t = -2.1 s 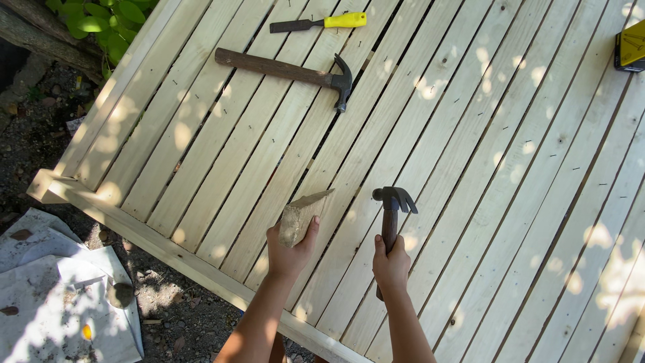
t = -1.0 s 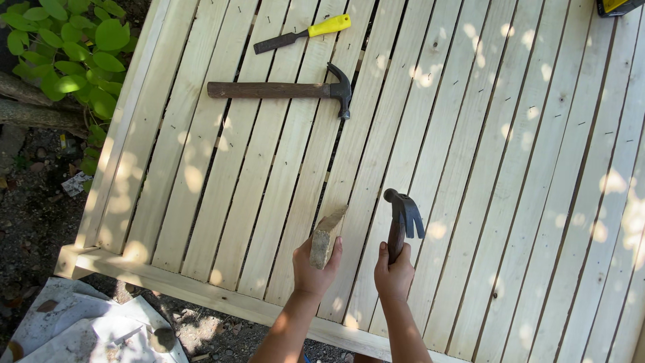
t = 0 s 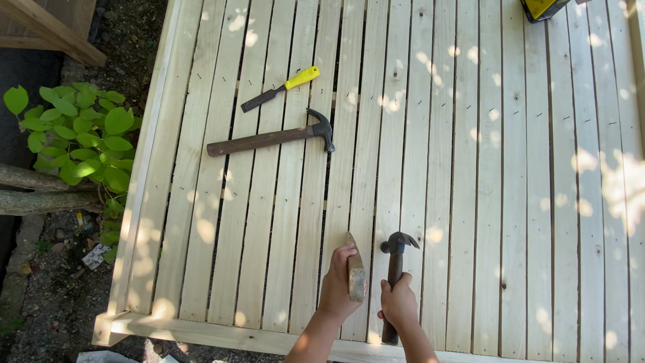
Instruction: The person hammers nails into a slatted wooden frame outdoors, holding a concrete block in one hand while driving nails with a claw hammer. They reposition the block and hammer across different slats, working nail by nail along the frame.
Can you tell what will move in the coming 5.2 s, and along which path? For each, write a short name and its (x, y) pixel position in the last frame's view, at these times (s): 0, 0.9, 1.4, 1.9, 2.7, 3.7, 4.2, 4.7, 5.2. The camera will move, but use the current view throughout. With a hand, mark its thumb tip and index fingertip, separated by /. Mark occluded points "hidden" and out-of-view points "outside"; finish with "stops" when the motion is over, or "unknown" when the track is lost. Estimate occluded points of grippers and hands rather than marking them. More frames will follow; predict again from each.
wedge-shaped block: (355, 268) (355, 254) (354, 257) (353, 252) (354, 261) (355, 260) (351, 259) (274, 251) (264, 248)
claw hammer with dark handle: (395, 270) (386, 321) (391, 325) (387, 311) (367, 227) (348, 205) (356, 213) (357, 215) (354, 238)
left hand: (364, 276)/(353, 251) (364, 271)/(345, 244) (365, 273)/(345, 245) (361, 271)/(344, 245) (364, 266)/(341, 237) (366, 268)/(340, 236) (361, 260)/(338, 235) (288, 248)/(273, 235) (273, 249)/(268, 237)
right hand: (383, 277)/(397, 282) (391, 328)/(398, 315) (384, 338)/(393, 323) (385, 334)/(396, 315) (362, 241)/(370, 233) (354, 225)/(365, 222) (356, 229)/(368, 226) (353, 227)/(363, 231) (345, 248)/(350, 256)

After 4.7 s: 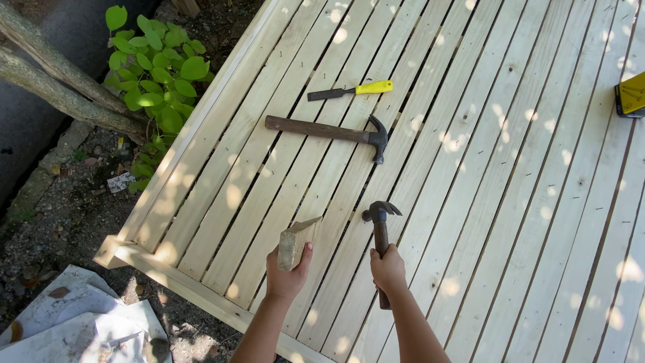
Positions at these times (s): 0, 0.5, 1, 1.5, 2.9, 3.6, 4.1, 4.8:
wedge-shaped block: (294, 241) (283, 235) (315, 229) (310, 238) (323, 231) (317, 236) (318, 238) (322, 241)
claw hammer with dark handle: (381, 238) (369, 259) (366, 265) (360, 301) (326, 303) (315, 339) (354, 292) (366, 228)
left hand: (309, 243)/(298, 225) (293, 239)/(290, 226) (322, 235)/(317, 213) (318, 244)/(312, 214) (327, 246)/(317, 209) stops
right hand: (372, 248)/(381, 256) (357, 265)/(360, 275) (352, 271)/(355, 283) (340, 318)/(356, 316) (311, 321)/(328, 309) (313, 334)/(330, 320) (332, 303)/(334, 313) (351, 239)/(356, 247)

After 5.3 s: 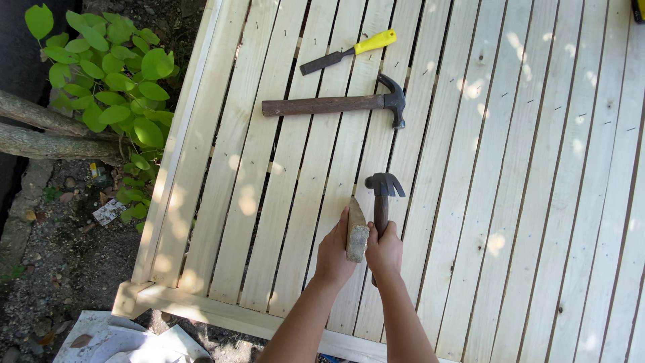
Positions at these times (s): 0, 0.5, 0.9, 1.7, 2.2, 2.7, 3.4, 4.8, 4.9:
wedge-shaped block: (357, 231) (339, 242) (301, 234) (325, 232) (320, 236) (318, 236) (317, 235) (296, 206) (300, 209)
claw hammer with dark handle: (381, 210) (382, 216) (385, 217) (350, 306) (385, 273) (389, 204) (359, 196) (310, 269) (317, 270)
left hand: (363, 239)/(345, 205) (349, 246)/(333, 215) (313, 240)/(300, 216) (329, 238)/(318, 211) (327, 244)/(310, 213) (327, 244)/(311, 216) (326, 241)/(310, 214) (299, 224)/(285, 190) (303, 224)/(286, 193)
right hand: (371, 228)/(378, 236) (373, 231)/(385, 238) (375, 231)/(388, 238) (363, 327)/(371, 308) (372, 298)/(382, 293) (366, 220)/(375, 211) (354, 219)/(364, 226) (317, 302)/(327, 285) (315, 302)/(328, 284)

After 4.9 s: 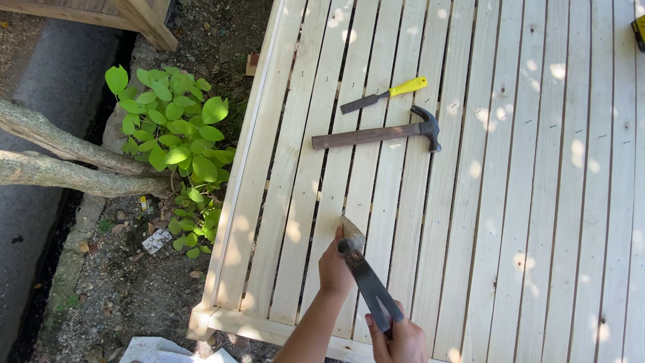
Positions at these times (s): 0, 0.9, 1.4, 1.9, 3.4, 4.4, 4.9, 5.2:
wedge-shaped block: (352, 234) (344, 239) (344, 234) (342, 241) (365, 265) (333, 241) (331, 243) (323, 240)
claw hammer with dark handle: (373, 289) (377, 300) (354, 299) (409, 293) (424, 294) (373, 224) (373, 210) (370, 220)
left hand: (355, 247)/(339, 219) (349, 251)/(336, 221) (348, 244)/(340, 221) (350, 246)/(335, 220) (374, 269)/(360, 245) (345, 249)/(341, 250) (344, 248)/(339, 243) (336, 246)/(332, 244)
right hand: (374, 319)/(384, 302) (366, 320)/(381, 304) (360, 317)/(371, 300) (390, 310)/(389, 318) (405, 316)/(409, 318) (366, 238)/(374, 246) (366, 227)/(373, 230) (361, 234)/(372, 237)

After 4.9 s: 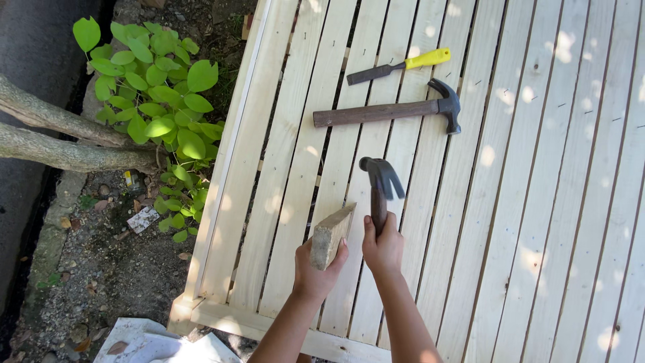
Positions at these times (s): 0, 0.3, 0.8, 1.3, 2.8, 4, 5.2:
wedge-shaped block: (330, 236) (322, 231) (284, 226) (266, 237) (250, 210) (352, 238) (349, 233)
claw hammer with dark handle: (379, 200) (374, 210) (389, 250) (386, 250) (380, 229) (380, 306) (381, 294)
left hand: (344, 242)/(340, 236) (335, 239)/(331, 236) (300, 231)/(294, 233) (284, 238)/(273, 219) (263, 214)/(253, 190) (360, 252)/(338, 216) (354, 248)/(335, 213)
right hand: (369, 218)/(377, 222) (363, 225)/(376, 229) (376, 256)/(380, 267) (373, 260)/(380, 271) (367, 238)/(378, 250) (386, 334)/(395, 324) (378, 325)/(394, 302)

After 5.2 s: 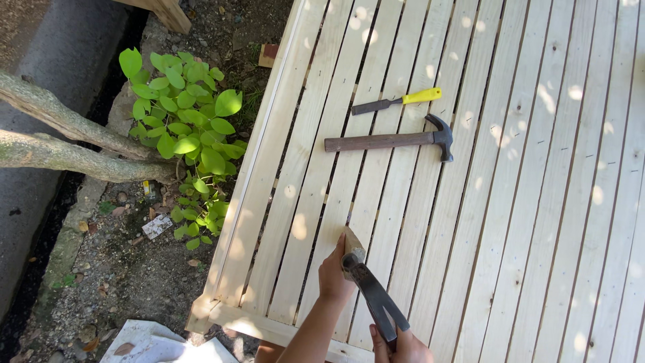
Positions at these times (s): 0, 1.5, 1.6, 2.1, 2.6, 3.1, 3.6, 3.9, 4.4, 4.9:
wedge-shaped block: (353, 247) (355, 254) (356, 254) (358, 256) (355, 256) (338, 255) (275, 250) (285, 246) (296, 239) (287, 234)
claw hammer with dark handle: (379, 302) (399, 256) (390, 233) (372, 198) (368, 200) (365, 216) (363, 222) (351, 243) (314, 315) (310, 292)
left hand: (357, 260)/(341, 229) (358, 261)/(340, 229) (360, 263)/(341, 230) (360, 266)/(341, 232) (357, 264)/(341, 231) (347, 256)/(334, 234) (285, 250)/(275, 228) (293, 249)/(280, 221) (297, 249)/(286, 216) (292, 241)/(282, 210)
right hand: (376, 329)/(390, 310) (384, 279)/(393, 282) (379, 254)/(390, 260) (371, 219)/(382, 220) (368, 222)/(378, 218) (360, 232)/(372, 233) (354, 233)/(364, 240) (343, 262)/(355, 267) (310, 322)/(324, 309) (304, 320)/(323, 301)

